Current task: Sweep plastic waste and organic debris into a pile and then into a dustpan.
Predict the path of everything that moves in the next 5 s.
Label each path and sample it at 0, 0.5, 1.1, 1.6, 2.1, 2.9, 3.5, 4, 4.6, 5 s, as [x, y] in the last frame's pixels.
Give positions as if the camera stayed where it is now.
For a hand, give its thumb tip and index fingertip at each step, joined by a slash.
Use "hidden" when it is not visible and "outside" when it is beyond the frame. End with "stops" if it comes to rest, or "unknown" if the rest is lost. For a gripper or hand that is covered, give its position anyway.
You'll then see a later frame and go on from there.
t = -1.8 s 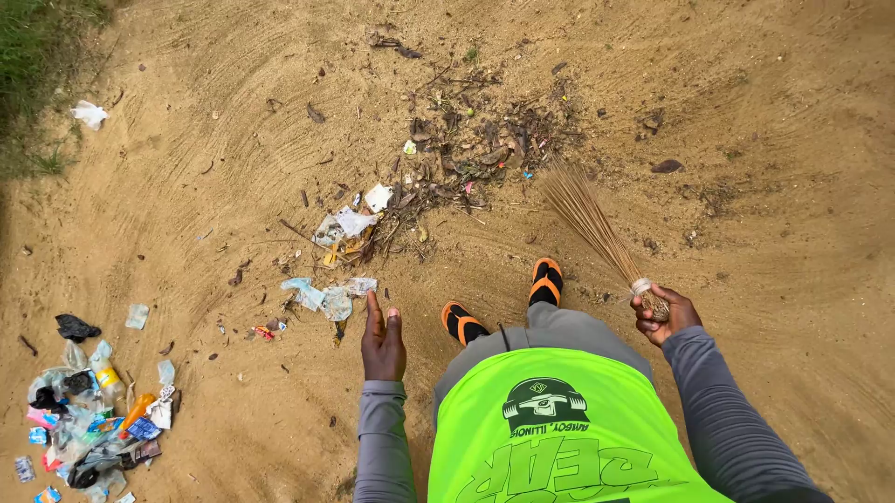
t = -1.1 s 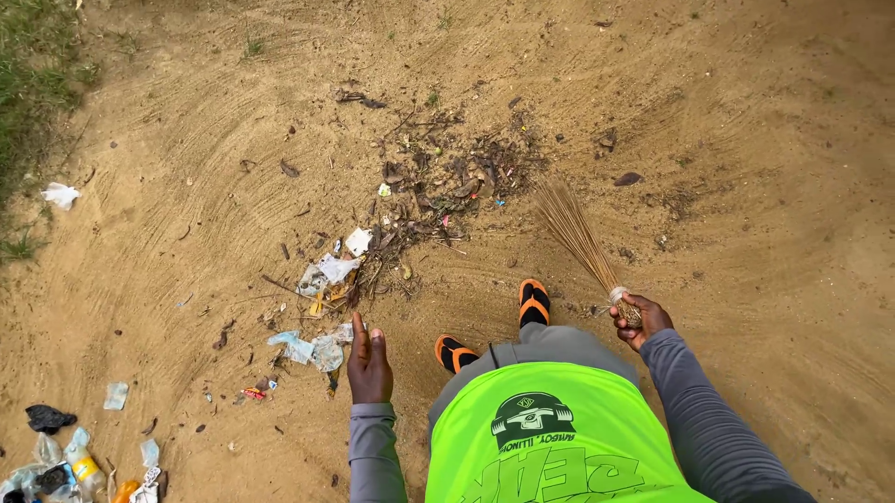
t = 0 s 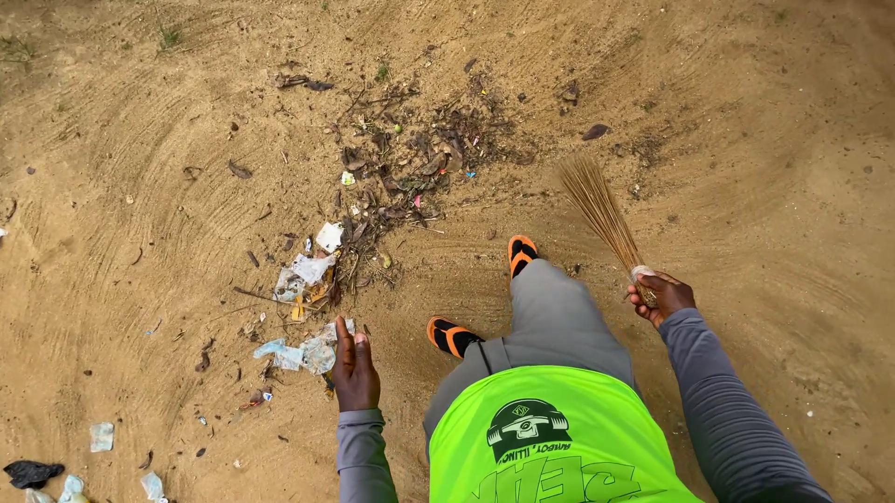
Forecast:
straw hand broom: [611, 228] [657, 131] [438, 135] [539, 40] [378, 133] [365, 156] [447, 51] [391, 56] [354, 48] outside
pile of dry leaves and twigs: [413, 161] [413, 161] [397, 90] [373, 49] [332, 73] [294, 102] [294, 81] [306, 61] [337, 129] [317, 125]
left hand: [361, 338]/[338, 319] [394, 275]/[366, 264] [422, 240]/[390, 246] [371, 193]/[348, 199] [326, 214]/[302, 218] [297, 232]/[277, 237] [300, 195]/[279, 202] [323, 109]/[300, 123] [324, 64]/[300, 84] [285, 48]/[266, 69]
right hand: [642, 278]/[637, 272] [650, 170]/[654, 170] [471, 179]/[472, 174] [551, 67]/[554, 71] [431, 163]/[427, 144] [399, 191]/[402, 185] [452, 92]/[460, 82] [449, 48]/[449, 42] [386, 80]/[391, 71] outside

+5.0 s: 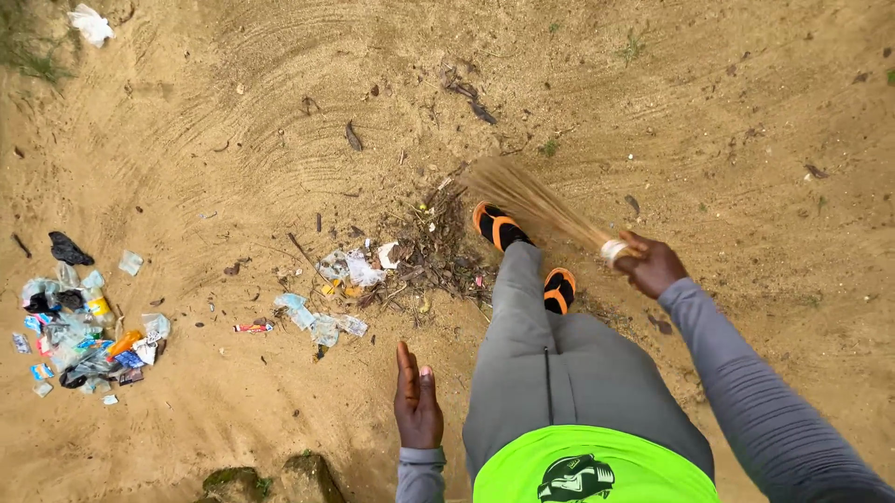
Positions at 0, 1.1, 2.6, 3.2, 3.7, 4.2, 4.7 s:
straw hand broom: [552, 214] [506, 119] outside [279, 104] outside outside outside
left hand: [425, 378]/[399, 353] [329, 307]/[301, 296] [346, 195]/[316, 201] [231, 212]/[216, 229] [214, 174]/[209, 208] [167, 64]/[166, 109] [38, 87]/[47, 122]
right hand: [617, 262]/[620, 235] [587, 158]/[591, 135] outside [337, 75]/[338, 75] [359, 56]/[370, 52] outside outside

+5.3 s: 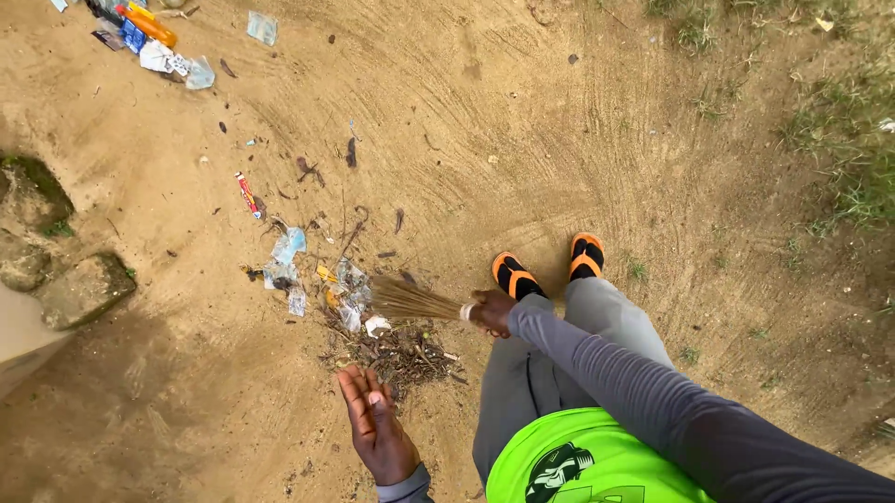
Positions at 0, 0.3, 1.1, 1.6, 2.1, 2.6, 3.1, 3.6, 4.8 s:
straw hand broom: [424, 303] [535, 145] [459, 182] outside [401, 144] outside [358, 9] outside outside
crumpled white plastic bag: hidden outside outside outside [370, 204] [370, 290] stops
left hand: [374, 397]/[341, 376] [383, 379]/[351, 368] [447, 185]/[409, 188] [367, 131]/[337, 140] [318, 153]/[298, 171] [318, 42]/[296, 71] outside outside outside
right hand: [474, 311]/[472, 304] [584, 182]/[577, 176] [531, 169]/[514, 164] outside [463, 123]/[455, 121] outside [407, 16]/[401, 5] outside outside

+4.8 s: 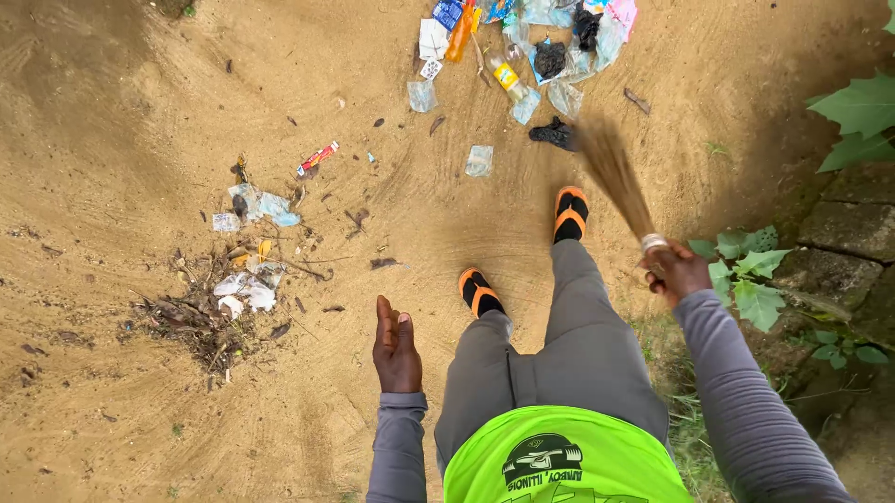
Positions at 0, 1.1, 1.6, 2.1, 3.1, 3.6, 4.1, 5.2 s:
straw hand broom: [624, 190] [640, 60] outside [545, 45] outside outside outside outside
clear bottle with yellow label: [506, 77] [506, 77] [506, 77] [357, 121] [288, 151] stops
clear bottle with green label: hidden hidden hidden outside outside outside [519, 279] [519, 279]
crumpled black plastic bag: [550, 59] [550, 59] [550, 59] [397, 207] [364, 273] stops
large black plastic bag: hidden hidden hidden outside outside outside outside [363, 162]
pink packet: [622, 14] [622, 14] outside [408, 121] [371, 196] stops
blue and orange sachet: hidden outside outside outside [531, 24] [413, 94] [387, 206] [387, 206]
white rectangular card: hidden outside outside outside [469, 29] [388, 92] [373, 219] [373, 219]
left hand: [405, 319]/[379, 299] [486, 214]/[448, 210] [530, 144]/[490, 152] [568, 60]/[523, 78] outside outside outside [527, 57]/[487, 83]
right hand: [648, 250]/[643, 243] [722, 94]/[707, 92] [672, 22]/[673, 20] [634, 41]/[614, 39] outside outside outside outside

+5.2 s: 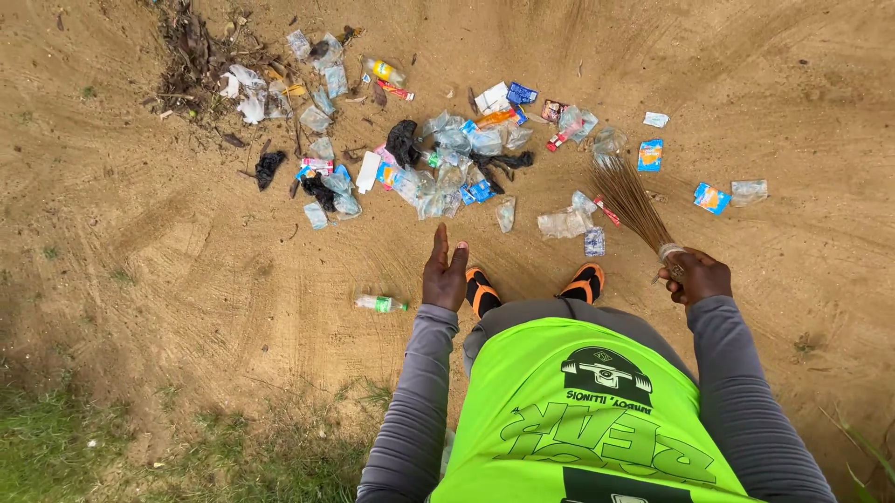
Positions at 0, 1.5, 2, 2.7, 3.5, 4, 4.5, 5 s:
straw hand broom: [639, 212] [620, 232] [624, 235] [637, 237] [616, 238] [624, 232] [841, 213] [626, 210]
blue and orange sachet: [710, 198] [710, 198] [710, 198] [710, 198] [710, 198] [710, 198] [710, 198] [601, 172]
beige translucent plastic bag: [562, 224] [562, 224] [562, 224] [562, 224] [564, 223] [423, 183] [398, 205] [398, 205]
clear sachet with dark blue print: [594, 242] [594, 242] [594, 242] [594, 242] [547, 214] [490, 180] [417, 235] [417, 235]
left hand: [462, 246]/[440, 226] [452, 254]/[431, 232] [457, 253]/[438, 230] [467, 249]/[448, 225] [487, 244]/[465, 224] [514, 242]/[492, 223] [575, 233]/[550, 215] [652, 215]/[622, 195]
right hand: [674, 256]/[668, 252] [657, 274]/[653, 268] [661, 277]/[657, 272] [674, 280]/[670, 276] [594, 270]/[596, 268] [668, 283]/[662, 274] [804, 262]/[817, 260] [668, 294]/[673, 266]

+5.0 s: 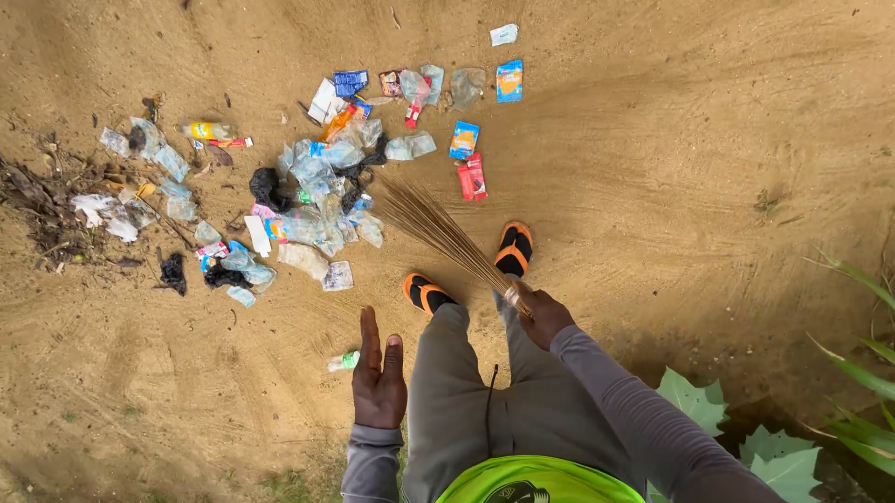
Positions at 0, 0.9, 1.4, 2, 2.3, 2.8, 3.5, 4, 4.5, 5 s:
straw hand broom: [450, 240] [347, 250] [518, 107] [308, 219] [403, 105] [346, 122] outside [291, 151] [298, 92] [202, 245]
orange plastic bottle: [338, 122] [338, 122] [338, 122] [305, 136] [304, 130] [304, 130] [304, 130] [253, 141] [145, 197] hidden
flattened white carton: [326, 101] [326, 101] [326, 101] [326, 101] [326, 101] [326, 101] [326, 101] [239, 81] [220, 137] [220, 137]
blue and orange sachet: [464, 140] [359, 206] [327, 205] [327, 205] [327, 205] [327, 205] [327, 205] [327, 205] [327, 205] hidden
small red and white carton: [415, 108] [415, 108] [415, 108] [373, 52] [343, 13] outside outside hidden hidden hidden
left hand: [394, 342]/[368, 314] [311, 404]/[295, 386] [286, 392]/[271, 377] [234, 397]/[222, 384] [223, 387]/[215, 377] [284, 336]/[278, 332] [302, 271]/[293, 274] [270, 255]/[266, 259] [278, 356]/[272, 359] [291, 439]/[294, 438]
right hand: [525, 317]/[522, 280] [415, 293]/[420, 258] [531, 178]/[533, 171] [365, 260]/[370, 237] [462, 167]/[464, 150] [386, 175]/[393, 165] outside [358, 175]/[350, 145] [354, 132]/[353, 100] [267, 233]/[255, 211]

